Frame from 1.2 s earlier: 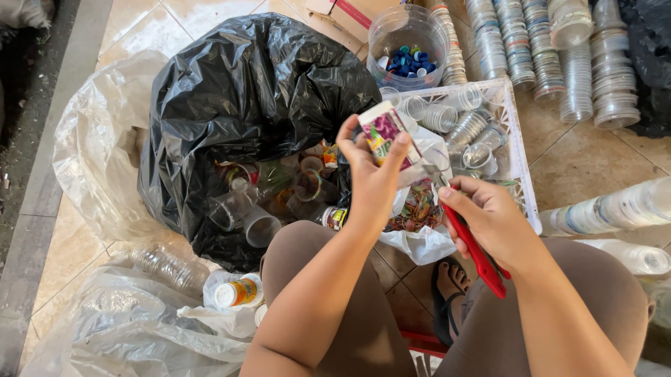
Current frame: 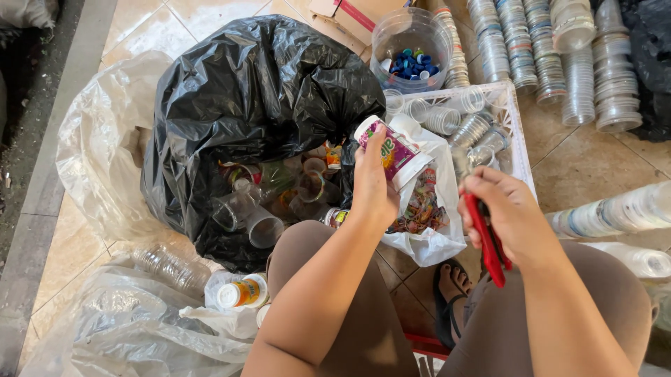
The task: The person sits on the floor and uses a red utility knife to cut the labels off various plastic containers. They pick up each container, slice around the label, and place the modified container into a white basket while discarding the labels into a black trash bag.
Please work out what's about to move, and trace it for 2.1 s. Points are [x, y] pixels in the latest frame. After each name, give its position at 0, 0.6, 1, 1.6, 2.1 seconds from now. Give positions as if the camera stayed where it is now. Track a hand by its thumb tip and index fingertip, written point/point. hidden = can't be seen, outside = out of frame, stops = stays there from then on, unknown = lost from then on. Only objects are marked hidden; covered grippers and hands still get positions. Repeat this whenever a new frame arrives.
purple-labeled plastic cup: [388, 149] [399, 156] [363, 146] [356, 142] [393, 150]
red utility knife: [482, 228] [453, 215] [452, 218] [469, 205] [457, 219]
left hand: [378, 130]/[385, 135] [367, 137]/[404, 135] [326, 138]/[348, 134] [323, 122]/[351, 122] [358, 130]/[391, 129]
right hand: [472, 182]/[467, 192] [419, 199]/[427, 198] [424, 200]/[425, 201] [442, 193]/[453, 199] [438, 205]/[442, 203]

